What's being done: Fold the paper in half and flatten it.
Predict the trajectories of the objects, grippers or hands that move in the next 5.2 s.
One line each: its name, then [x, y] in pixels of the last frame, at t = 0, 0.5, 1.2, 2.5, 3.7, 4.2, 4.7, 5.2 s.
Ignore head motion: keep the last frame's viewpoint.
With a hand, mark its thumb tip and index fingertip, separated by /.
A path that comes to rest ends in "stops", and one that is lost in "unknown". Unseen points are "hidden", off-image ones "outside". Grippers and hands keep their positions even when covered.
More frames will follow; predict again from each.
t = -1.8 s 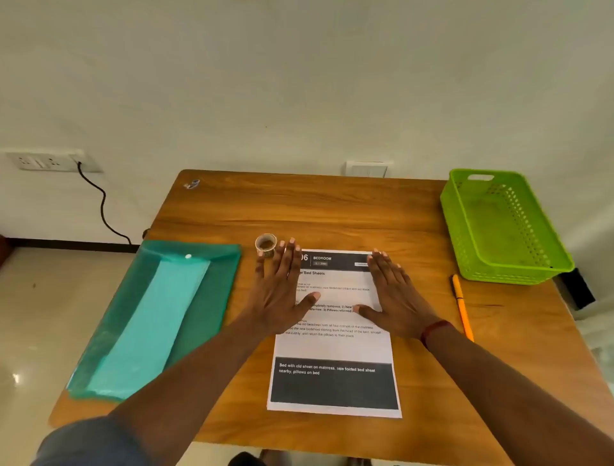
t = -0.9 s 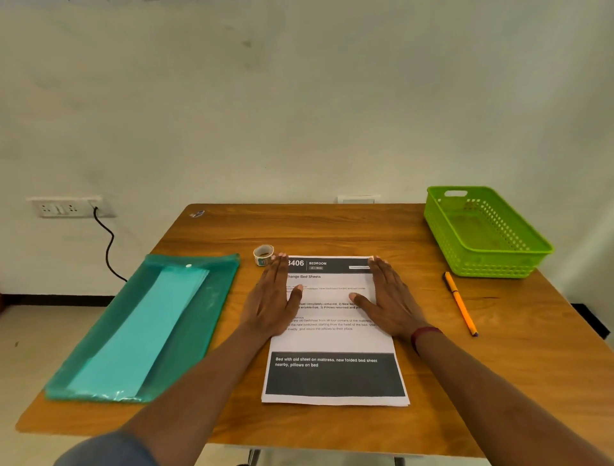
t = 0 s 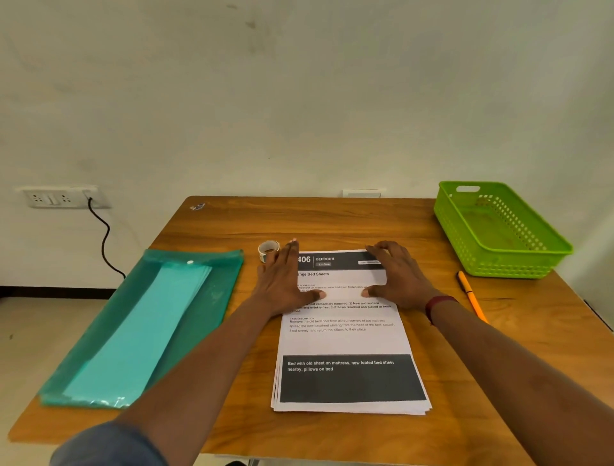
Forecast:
white printed paper sheet: [346, 321] [343, 322] [342, 335] [342, 335] [341, 334] stops
left hand: [325, 293]/[295, 241] [319, 287]/[304, 247] [313, 298]/[315, 275] [318, 302]/[307, 274] [299, 295]/[293, 262] [291, 314]/[301, 302] [312, 331]/[312, 298] [320, 332]/[316, 299]
right hand: [363, 291]/[368, 246] [376, 270]/[369, 256] [357, 299]/[354, 279] [354, 305]/[360, 278] [382, 299]/[382, 272] [380, 316]/[372, 301] [368, 331]/[364, 300] [358, 334]/[358, 298]

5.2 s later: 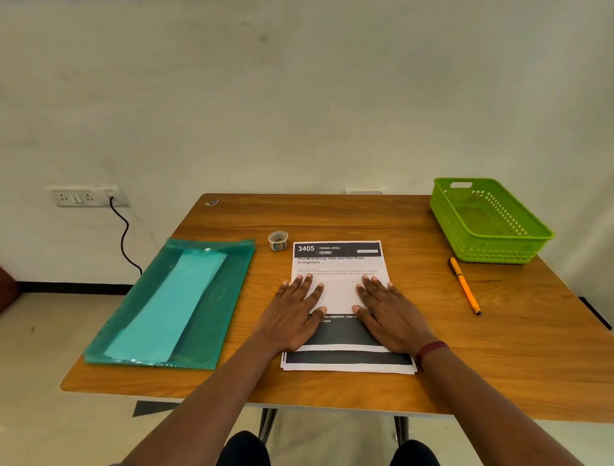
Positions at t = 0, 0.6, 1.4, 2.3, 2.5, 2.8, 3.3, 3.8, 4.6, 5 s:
left hand: [324, 307]/[321, 280] [327, 306]/[323, 279] [327, 304]/[315, 275] [331, 311]/[323, 272] [330, 309]/[323, 269] [323, 293]/[319, 269] [315, 306]/[319, 300] [329, 321]/[324, 291] [327, 316]/[322, 285] [326, 315]/[318, 284]
right hand: [358, 307]/[359, 279] [332, 311]/[333, 281] [359, 302]/[363, 277] [352, 308]/[364, 266] [353, 307]/[362, 262] [367, 289]/[367, 268] [374, 312]/[370, 300] [362, 324]/[363, 305] [338, 321]/[337, 290] [356, 319]/[363, 286]

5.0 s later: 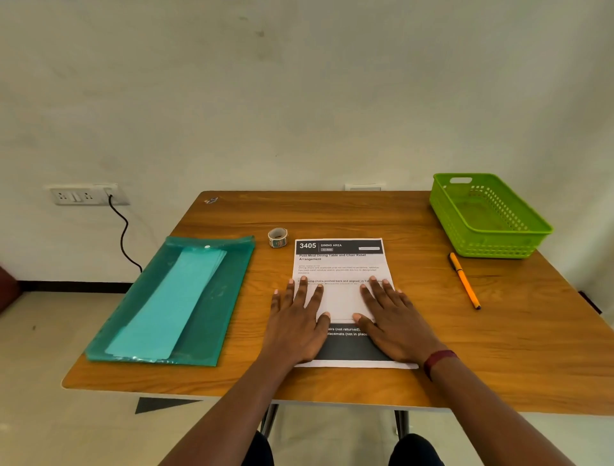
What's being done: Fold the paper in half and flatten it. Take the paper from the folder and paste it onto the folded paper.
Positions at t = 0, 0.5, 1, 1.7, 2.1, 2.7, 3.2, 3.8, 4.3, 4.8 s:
white printed paper sheet: [342, 303] [344, 302] [342, 303] [288, 299] stops
left hand: [326, 310]/[318, 280] [322, 307]/[316, 276] [309, 299]/[303, 275] [267, 272]/[264, 256] [165, 279]/[163, 267] [138, 290]/[133, 290] [138, 288]/[133, 287] [136, 288]/[134, 286] [124, 287]/[128, 281] [119, 288]/[125, 284]
right hand: [357, 315]/[363, 281] [369, 304]/[374, 282] [378, 301]/[383, 285] [348, 288]/[352, 265] [250, 270]/[245, 245] [205, 257]/[202, 251] [204, 238]/[212, 244] [224, 235]/[217, 230] [197, 236]/[209, 244] [213, 239]/[207, 246]

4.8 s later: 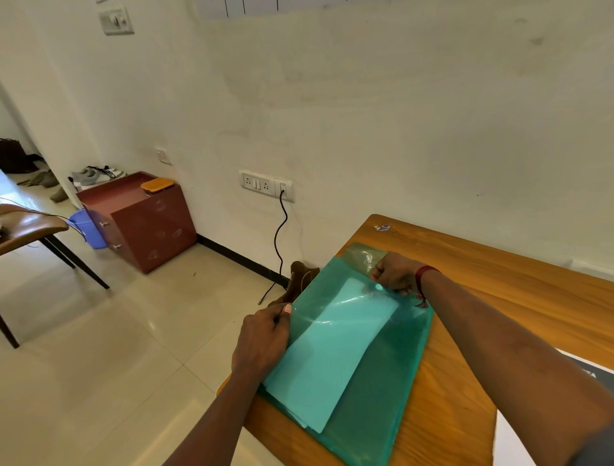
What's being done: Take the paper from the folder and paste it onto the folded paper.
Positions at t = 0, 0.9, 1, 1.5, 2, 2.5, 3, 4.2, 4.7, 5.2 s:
white envelope with yellow flap: [331, 349] [346, 318] [350, 310] [367, 293] [344, 278] [402, 331] outside outside outside outside
left hand: [285, 305]/[288, 299] [286, 304]/[289, 300] [286, 304]/[289, 300] [286, 305]/[290, 305] [282, 304]/[289, 307] [322, 303]/[312, 275] outside/[570, 422] outside outside/[591, 457] outside
right hand: [387, 282]/[377, 288] [384, 260]/[381, 265] [386, 251]/[379, 254] [388, 213]/[377, 209] [414, 215]/[409, 207] [490, 327]/[494, 317] outside outside outside outside

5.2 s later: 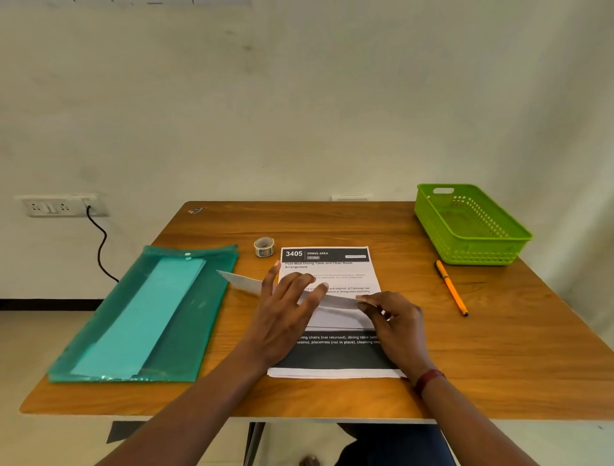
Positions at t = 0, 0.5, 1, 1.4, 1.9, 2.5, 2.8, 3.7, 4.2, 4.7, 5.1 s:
white printed paper sheet: [336, 320] [336, 320] [336, 320] [336, 320] [336, 320] [336, 320] [336, 320] [328, 289] [347, 287] [371, 255] [362, 264]
white envelope with yellow flap: [297, 293] [302, 288] [310, 283] [293, 258] [286, 263] [294, 266] [296, 265] [260, 255] [246, 262] [246, 266] [252, 264]
left hand: [310, 304]/[320, 284] [327, 317]/[334, 272] [325, 318]/[339, 265] [322, 285]/[316, 222] [308, 283]/[310, 237] [298, 283]/[310, 240] [297, 284]/[306, 238] [276, 268]/[268, 227] [258, 281]/[255, 239] [264, 281]/[258, 239] [279, 278]/[264, 237]
right hand: [362, 307]/[360, 300] [369, 301]/[367, 303] [368, 297]/[362, 296] [347, 250]/[339, 244] [343, 273]/[338, 263] [353, 264]/[352, 264] [354, 264]/[350, 258] [330, 293]/[332, 263] [343, 281]/[340, 262] [390, 248]/[387, 239] [378, 253]/[370, 247]

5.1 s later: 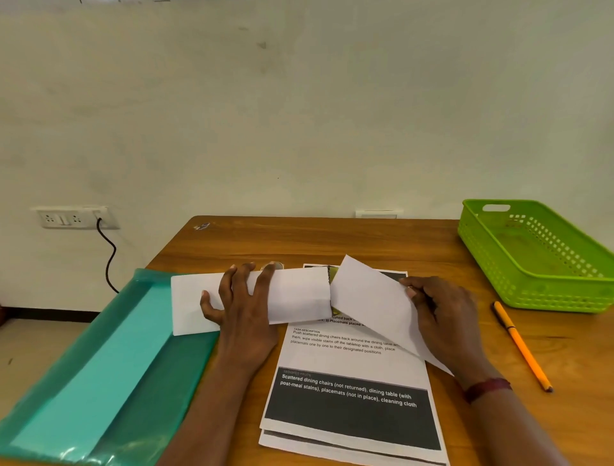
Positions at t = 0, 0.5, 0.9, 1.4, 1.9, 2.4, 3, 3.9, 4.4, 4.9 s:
white printed paper sheet: [395, 309] [404, 312] [401, 312] [387, 313] [364, 278] [356, 284] [371, 289] hidden hidden hidden
white envelope with yellow flap: [254, 300] [260, 301] [262, 302] [276, 302] [255, 294] [267, 295] [285, 299] [293, 301] [301, 292] [352, 296]
left hand: [287, 318]/[269, 266] [295, 326]/[277, 269] [290, 330]/[279, 269] [288, 331]/[292, 272] [292, 309]/[266, 259] [293, 318]/[278, 261] [308, 324]/[295, 266] [317, 326]/[302, 269] [344, 313]/[292, 257] [365, 254]/[329, 232]
right hand: [416, 292]/[405, 284] [418, 293]/[403, 283] [417, 296]/[403, 283] [404, 292]/[390, 276] [441, 274]/[462, 264] [425, 276]/[422, 272] [408, 277]/[375, 275] [362, 305]/[360, 288] [374, 269]/[411, 220] [411, 216]/[409, 190]

